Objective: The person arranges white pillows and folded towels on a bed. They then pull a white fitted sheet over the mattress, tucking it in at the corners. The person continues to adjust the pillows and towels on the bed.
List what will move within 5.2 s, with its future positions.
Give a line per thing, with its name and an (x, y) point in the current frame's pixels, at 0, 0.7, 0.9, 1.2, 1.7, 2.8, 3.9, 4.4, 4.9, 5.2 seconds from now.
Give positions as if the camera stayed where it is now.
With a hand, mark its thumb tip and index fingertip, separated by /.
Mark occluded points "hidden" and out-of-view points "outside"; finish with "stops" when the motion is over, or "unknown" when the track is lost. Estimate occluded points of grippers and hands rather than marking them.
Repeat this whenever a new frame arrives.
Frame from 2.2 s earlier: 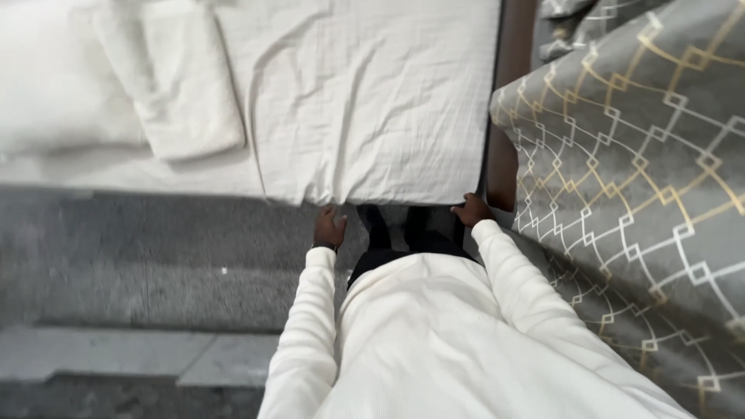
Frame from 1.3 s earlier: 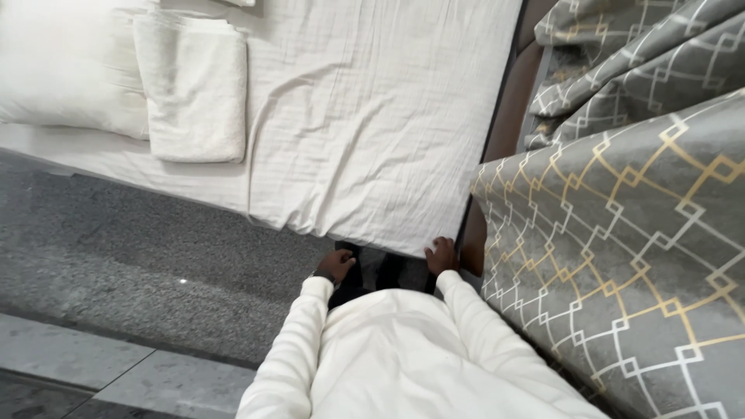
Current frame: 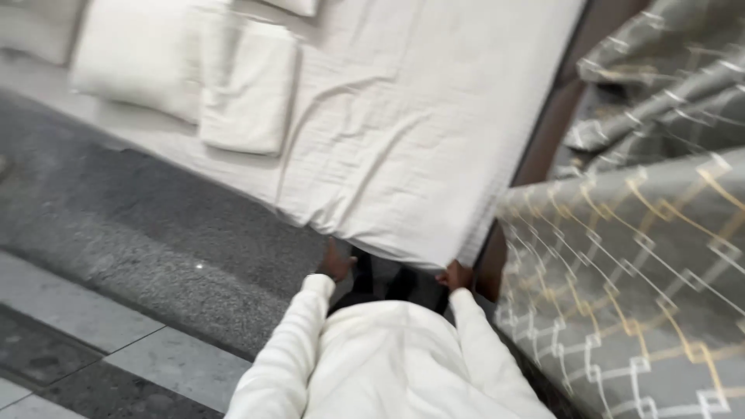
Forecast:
white bed sheet: (361, 122) (329, 117) (369, 121) (369, 121) (378, 130) (383, 127) (375, 119) (366, 78) (359, 65) (363, 81)
left hand: (355, 261)/(335, 243) (389, 264)/(395, 253) (388, 260)/(392, 251) (375, 250)/(371, 243) (374, 269)/(374, 252) (363, 258)/(374, 236) (366, 248)/(375, 237) (387, 251)/(390, 236) (399, 239)/(401, 230) (393, 238)/(389, 237)
right hand: (444, 264)/(441, 267) (411, 222)/(411, 226) (418, 241)/(421, 245) (443, 289)/(442, 287) (435, 288)/(443, 274) (445, 274)/(443, 269) (444, 275)/(451, 282) (431, 253)/(431, 260) (414, 236)/(413, 244) (430, 239)/(434, 244)

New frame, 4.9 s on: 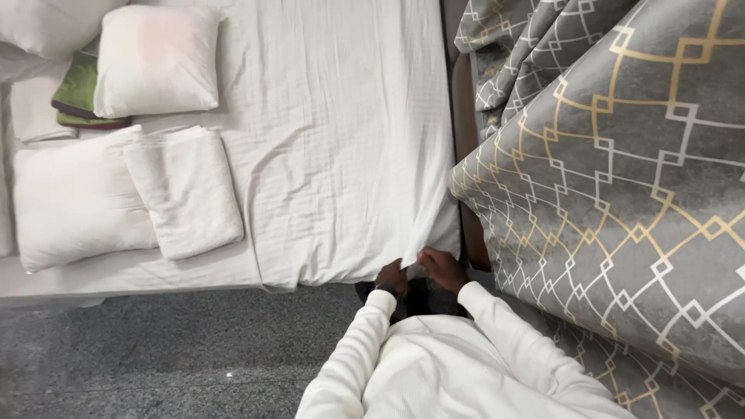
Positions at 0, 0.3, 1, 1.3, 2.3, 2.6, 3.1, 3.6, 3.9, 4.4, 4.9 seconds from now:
white bed sheet: (309, 140) (317, 152) (329, 167) (324, 170) (317, 166) (268, 158) (213, 158) (226, 134) (231, 120) (281, 131) (253, 101)
left hand: (409, 268)/(407, 260) (403, 269)/(399, 272) (420, 252)/(414, 263) (416, 249)/(410, 261) (326, 250)/(322, 246) (263, 239)/(266, 237) (271, 258)/(285, 248) (272, 252)/(279, 247) (289, 240)/(290, 248) (327, 261)/(321, 258) (256, 241)/(252, 250)
right hand: (419, 255)/(422, 264) (435, 255)/(441, 258) (448, 268)/(465, 248) (448, 262)/(453, 247) (433, 214)/(436, 218) (301, 210)/(306, 211) (254, 260)/(258, 260) (273, 234)/(275, 233) (320, 197)/(340, 194) (406, 123)/(408, 123) (393, 122)/(399, 121)

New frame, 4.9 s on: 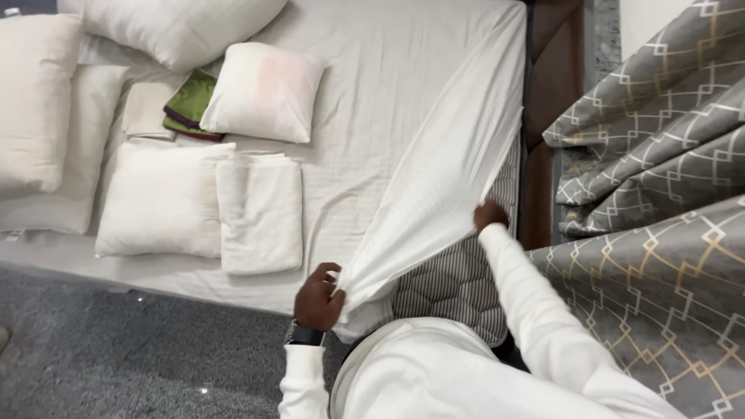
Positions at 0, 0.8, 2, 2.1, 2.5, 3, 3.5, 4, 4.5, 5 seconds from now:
white bed sheet: (367, 157) (360, 189) (385, 209) (382, 210) (384, 209) (389, 195) (379, 183) (377, 186) (371, 176) (383, 185)
left hand: (342, 296)/(335, 304) (334, 344)/(337, 328) (428, 341)/(415, 282) (447, 335)/(449, 281) (438, 311)/(445, 292) (447, 297)/(453, 278) (454, 308)/(469, 278) (411, 333)/(407, 308) (438, 320)/(423, 326) (417, 345)/(418, 340)
right hand: (478, 208)/(482, 209) (501, 212)/(499, 208) (458, 287)/(453, 277) (460, 286)/(453, 276) (475, 280)/(471, 270) (471, 203)/(511, 183) (496, 219)/(500, 219) (441, 265)/(452, 261) (477, 211)/(477, 211) (507, 249)/(507, 248)

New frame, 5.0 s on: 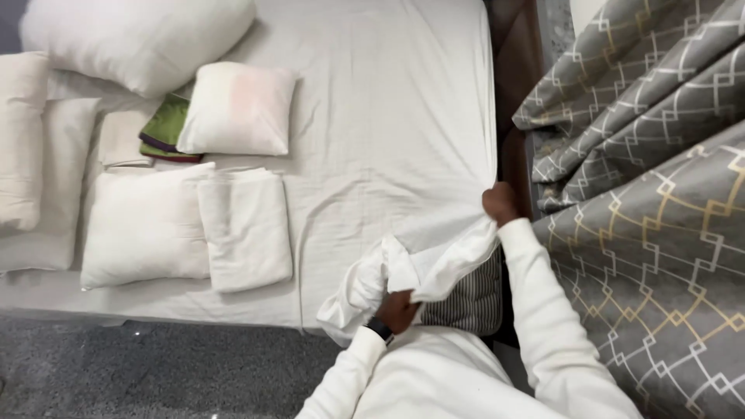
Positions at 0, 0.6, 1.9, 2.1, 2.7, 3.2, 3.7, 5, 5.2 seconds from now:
white bed sheet: (355, 157) (336, 168) (355, 177) (355, 178) (355, 185) (325, 193) (330, 184) (339, 192) (345, 200)
left hand: (419, 299)/(420, 294) (402, 262)/(392, 234) (427, 235)/(428, 219) (425, 252)/(425, 240) (429, 257)/(427, 244) (366, 310)/(370, 292) (405, 236)/(402, 218) (400, 250)/(402, 242) (403, 277)/(404, 263)
right hand: (488, 192)/(488, 192) (432, 242)/(434, 221) (452, 146)/(449, 150) (447, 168)/(451, 159) (457, 175)/(459, 176) (418, 225)/(421, 222) (388, 266)/(396, 251) (412, 208)/(408, 217) (419, 196)/(419, 202)

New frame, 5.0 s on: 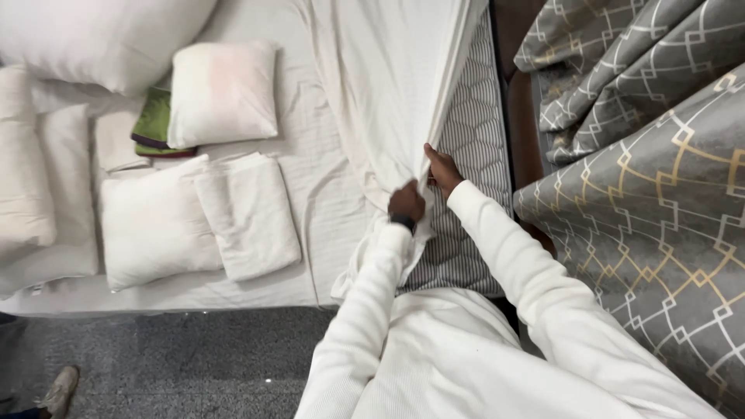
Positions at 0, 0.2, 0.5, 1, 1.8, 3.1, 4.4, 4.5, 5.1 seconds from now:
white bed sheet: (343, 134) (351, 142) (338, 163) (330, 197) (311, 206) (308, 200) (237, 194) stops
left hand: (416, 191)/(417, 183) (422, 219)/(422, 205) (351, 306)/(357, 289) (338, 338)/(343, 330) (339, 288)/(324, 270) (307, 233)/(311, 228) (298, 398)/(299, 397) (281, 393)/(277, 397) (209, 303)/(211, 300)
right hand: (428, 143)/(423, 155) (433, 130)/(434, 137) (407, 138)/(406, 147) (403, 208)/(415, 207) (411, 288)/(415, 273) (445, 262)/(446, 260) (318, 251)/(321, 245) (291, 259)/(294, 253) (255, 241)/(269, 235)

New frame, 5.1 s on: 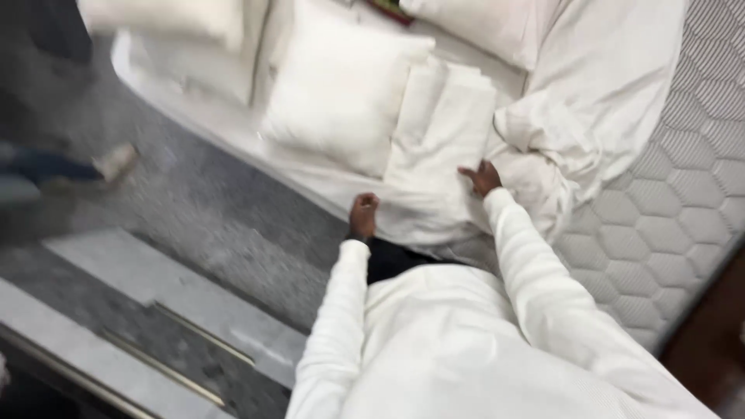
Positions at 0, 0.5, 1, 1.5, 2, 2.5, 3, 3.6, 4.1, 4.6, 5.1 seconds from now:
white bed sheet: (541, 134) (541, 134) (541, 134) (541, 134) (541, 134) (541, 134) (541, 134) (541, 134) (541, 134) (541, 134) (397, 154)
folded white towel: (440, 130) (414, 109) (417, 102) (489, 146) (479, 314) (689, 367) (660, 203) stops
left hand: (374, 196)/(370, 191) (394, 167)/(379, 158) (401, 150)/(401, 139) (427, 177)/(443, 162) (455, 300)/(459, 292) (626, 346)/(624, 333) (533, 270)/(538, 253) (459, 361)/(451, 357) (392, 363)/(388, 359) (331, 321)/(329, 316) (344, 249)/(340, 245)
right hand: (458, 163)/(467, 162) (423, 161)/(437, 156) (433, 140)/(441, 139) (496, 202)/(502, 193) (468, 332)/(483, 319) (676, 412)/(742, 409) (616, 324)/(637, 303) (564, 271)/(569, 244) (454, 272)/(447, 264) (338, 243)/(336, 235) (360, 254)/(343, 247)

